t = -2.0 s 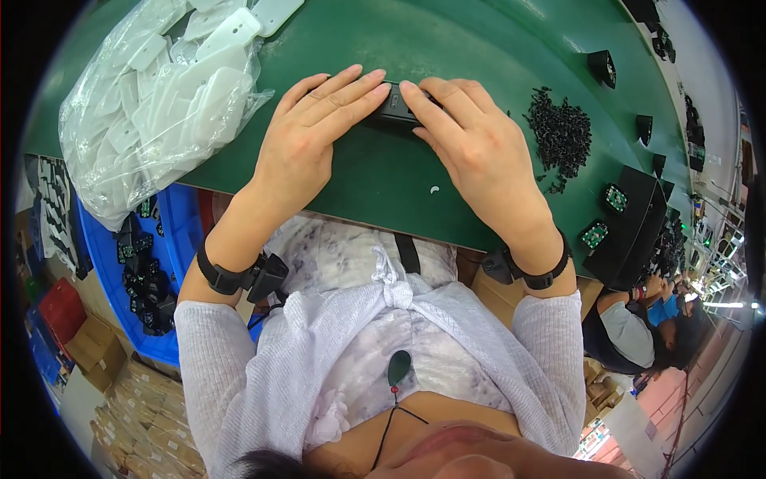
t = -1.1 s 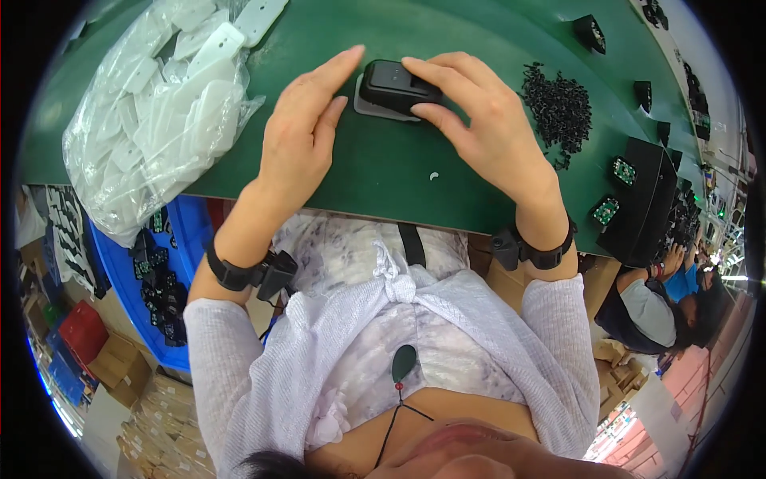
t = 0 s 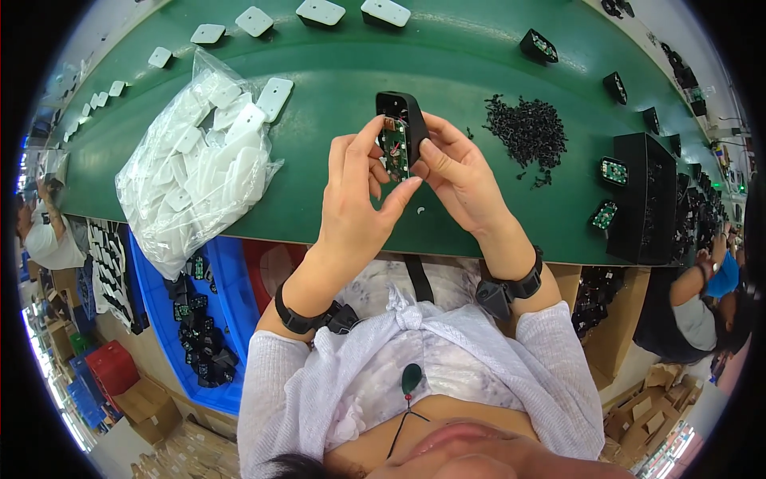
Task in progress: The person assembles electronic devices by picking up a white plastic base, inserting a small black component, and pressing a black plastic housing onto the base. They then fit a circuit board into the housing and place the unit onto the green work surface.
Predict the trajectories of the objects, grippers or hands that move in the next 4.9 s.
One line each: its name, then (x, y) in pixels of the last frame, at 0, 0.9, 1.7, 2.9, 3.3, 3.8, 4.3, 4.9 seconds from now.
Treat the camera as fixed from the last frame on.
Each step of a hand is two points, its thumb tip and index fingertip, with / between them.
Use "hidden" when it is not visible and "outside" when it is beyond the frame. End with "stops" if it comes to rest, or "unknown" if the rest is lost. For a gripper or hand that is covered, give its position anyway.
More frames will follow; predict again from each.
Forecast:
black plastic housing: (402, 129) (383, 144) (374, 148) (359, 142) (383, 160) (395, 173) (385, 174) (373, 162)
green circuit board: (394, 146) (384, 150) (375, 155) (365, 151) (385, 169) (396, 178) (387, 180) (373, 164)
left hand: (411, 181)/(383, 119) (386, 155)/(362, 111) (372, 154)/(360, 125) (356, 147)/(340, 125) (367, 159)/(368, 126) (391, 186)/(382, 141) (386, 178)/(380, 147) (367, 165)/(357, 141)
right hand: (426, 140)/(407, 112) (413, 155)/(382, 132) (392, 164)/(380, 132) (384, 176)/(402, 137) (394, 164)/(397, 143) (403, 158)/(401, 142) (394, 166)/(398, 149) (384, 174)/(382, 135)

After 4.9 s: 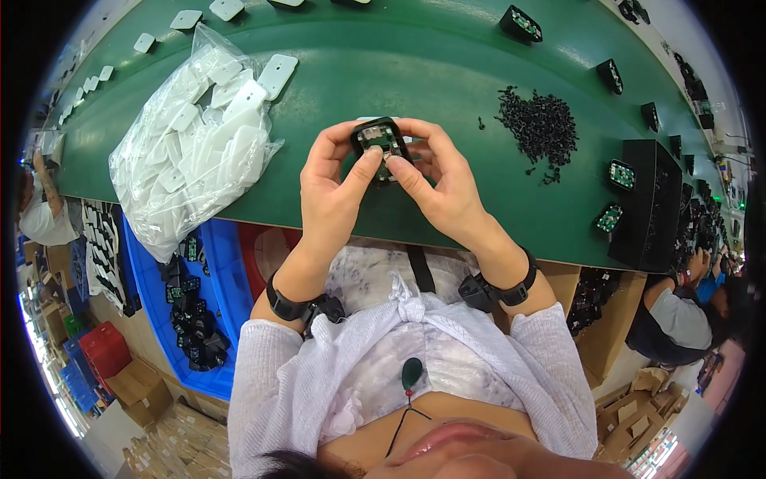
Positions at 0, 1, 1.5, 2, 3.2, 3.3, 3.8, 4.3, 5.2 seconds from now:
black plastic housing: (382, 148) (419, 157) (456, 135) (457, 123) (395, 137) (396, 135) (396, 106) stops
green circuit board: (382, 151) (419, 157) (455, 135) (449, 124) hidden hidden hidden hidden hidden
white plastic base: (373, 120) (373, 120) (392, 121) (394, 134) hidden hidden (392, 118) (398, 108) (394, 129)
left hand: (375, 152)/(366, 125) (406, 145)/(406, 125) (397, 143)/(372, 104) (386, 145)/(390, 106) (354, 160)/(379, 128) (358, 162)/(381, 127) (385, 123)/(378, 97) (390, 105)/(385, 108) (393, 125)/(384, 117)
right hand: (393, 163)/(393, 120) (454, 148)/(413, 132) (480, 141)/(456, 116) (478, 131)/(465, 109) (422, 150)/(391, 128) (424, 150)/(391, 125) (411, 108)/(397, 90) (423, 88)/(403, 83) (410, 128)/(405, 99)

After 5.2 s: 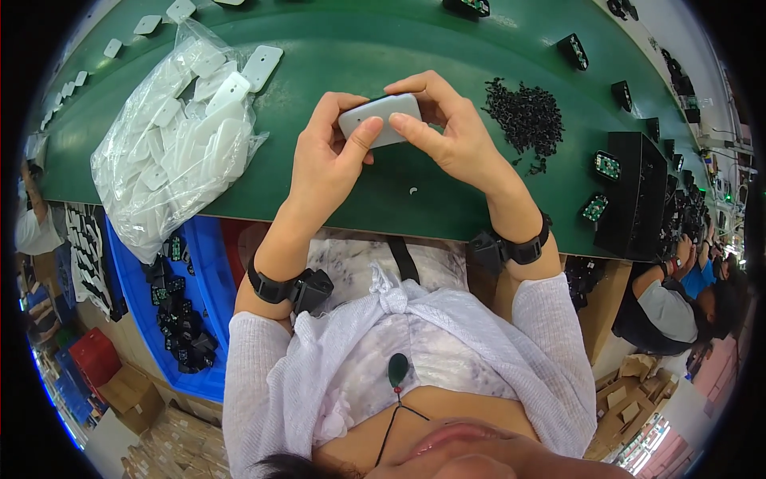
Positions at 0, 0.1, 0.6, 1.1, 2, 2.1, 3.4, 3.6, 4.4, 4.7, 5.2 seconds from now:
black plastic housing: (377, 99) (377, 101) (372, 115) (371, 148) (379, 139) (379, 136) (426, 108) stops
white plastic base: (379, 121) (379, 122) (372, 135) (363, 142) (348, 155) (348, 155) (339, 101) (343, 101) (329, 107) (334, 94) (343, 73)
black plastic housing: (467, 6) (467, 6) (467, 6) hidden hidden hidden outside (404, 12) (342, 89) (333, 98) (350, 82)
left hand: (378, 117)/(368, 109) (377, 120)/(367, 108) (369, 135)/(358, 108) (355, 164)/(361, 118) (370, 167)/(355, 114) (369, 167)/(354, 114) (344, 133)/(318, 97) (348, 131)/(319, 95) (324, 122)/(321, 76) (310, 130)/(334, 89) (340, 114)/(336, 78)
right hand: (394, 120)/(390, 92) (393, 126)/(390, 95) (390, 140)/(376, 103) (383, 171)/(369, 141) (402, 146)/(403, 112) (404, 143)/(406, 110) (417, 14)/outside (406, 27)/outside (385, 101)/(366, 69) (373, 114)/(353, 84) (372, 86)/(356, 59)

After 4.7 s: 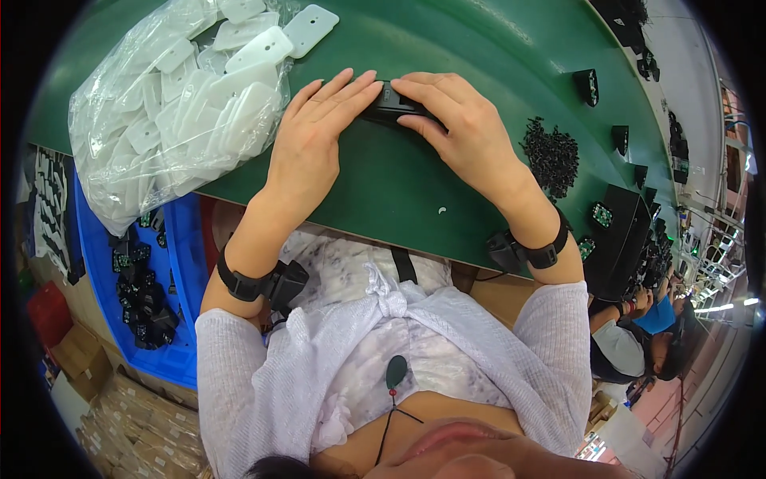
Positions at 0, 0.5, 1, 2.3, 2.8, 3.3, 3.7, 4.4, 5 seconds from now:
white plastic base: (399, 99) (419, 80) (440, 61) (536, 10) stops
black plastic housing: (393, 101) (412, 88) (426, 26) (527, 18) stops
white plastic base: (308, 29) (308, 29) (308, 29) (421, 114) (465, 177) (467, 163) (466, 156) (447, 168) (376, 121)
small black pin: hidden hidden hidden hidden (485, 160) (457, 168) (449, 160) (433, 168) (370, 113)
left hand: (336, 117)/(376, 82) (372, 108)/(380, 70) (407, 87)/(404, 75) (390, 109)/(411, 72) (439, 166)/(457, 153) (443, 163)/(453, 143) (440, 166)/(442, 162) (424, 171)/(423, 167) (364, 90)/(368, 89)
right hand: (408, 119)/(400, 84) (416, 90)/(406, 56) (440, 57)/(441, 19) (500, 151)/(510, 141) (494, 170)/(498, 164) (466, 178)/(473, 173) (456, 168)/(467, 167) (442, 175)/(469, 155) (442, 147)/(468, 111)

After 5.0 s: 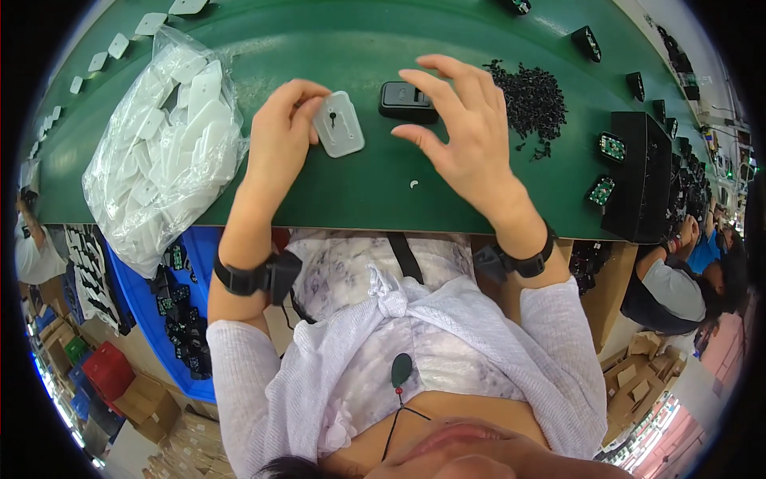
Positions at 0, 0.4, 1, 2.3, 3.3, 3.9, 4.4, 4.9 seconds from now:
black plastic housing: (409, 102) (438, 83) (377, 124) (380, 92) hidden outside outside outside
white plastic base: (339, 123) (350, 115) hidden (389, 114) outside outside outside outside
small black pin: (333, 117) (347, 106) hidden (407, 111) hidden hidden hidden hidden
white plastic base: hidden hidden hidden hidden hidden hidden (181, 62) (358, 63)
left hand: (318, 99)/(323, 96) (361, 132)/(339, 93) (329, 138)/(362, 106) (372, 107)/(366, 103) (227, 94)/(212, 77) (230, 93)/(210, 70) (170, 86)/(163, 68) (336, 59)/(345, 37)
right hand: (405, 127)/(413, 81) (440, 102)/(442, 67) (405, 136)/(388, 107) (398, 102)/(389, 77) outside outside (541, 73)/(549, 64) (504, 87)/(515, 86)

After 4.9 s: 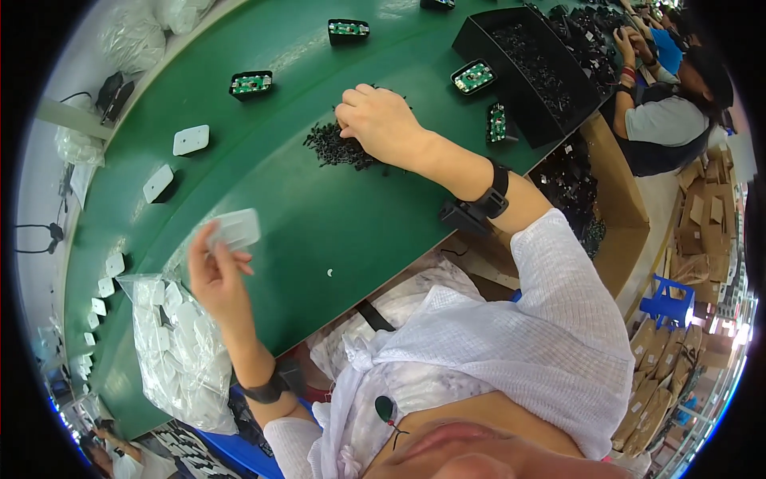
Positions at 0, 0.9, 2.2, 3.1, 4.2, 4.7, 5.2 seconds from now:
white plastic base: (232, 230) hidden (295, 229) (302, 243) (246, 255) (252, 246) hidden
small black pin: hidden hidden (294, 238) (300, 249) (241, 253) (253, 243) hidden
black plastic housing: (251, 84) (251, 84) (251, 84) (251, 84) hidden (263, 164) (229, 270)
left hand: (218, 241)/(211, 223) (253, 225)/(250, 214) (295, 251)/(293, 237) (294, 253)/(296, 249) (227, 243)/(224, 234) (256, 262)/(232, 236) (241, 283)/(235, 250)
right hand: (344, 131)/(349, 122) (255, 222)/(261, 216) (308, 234)/(311, 228) (307, 245)/(302, 214) (232, 108)/(228, 81) (287, 160)/(264, 140) (264, 250)/(238, 245)

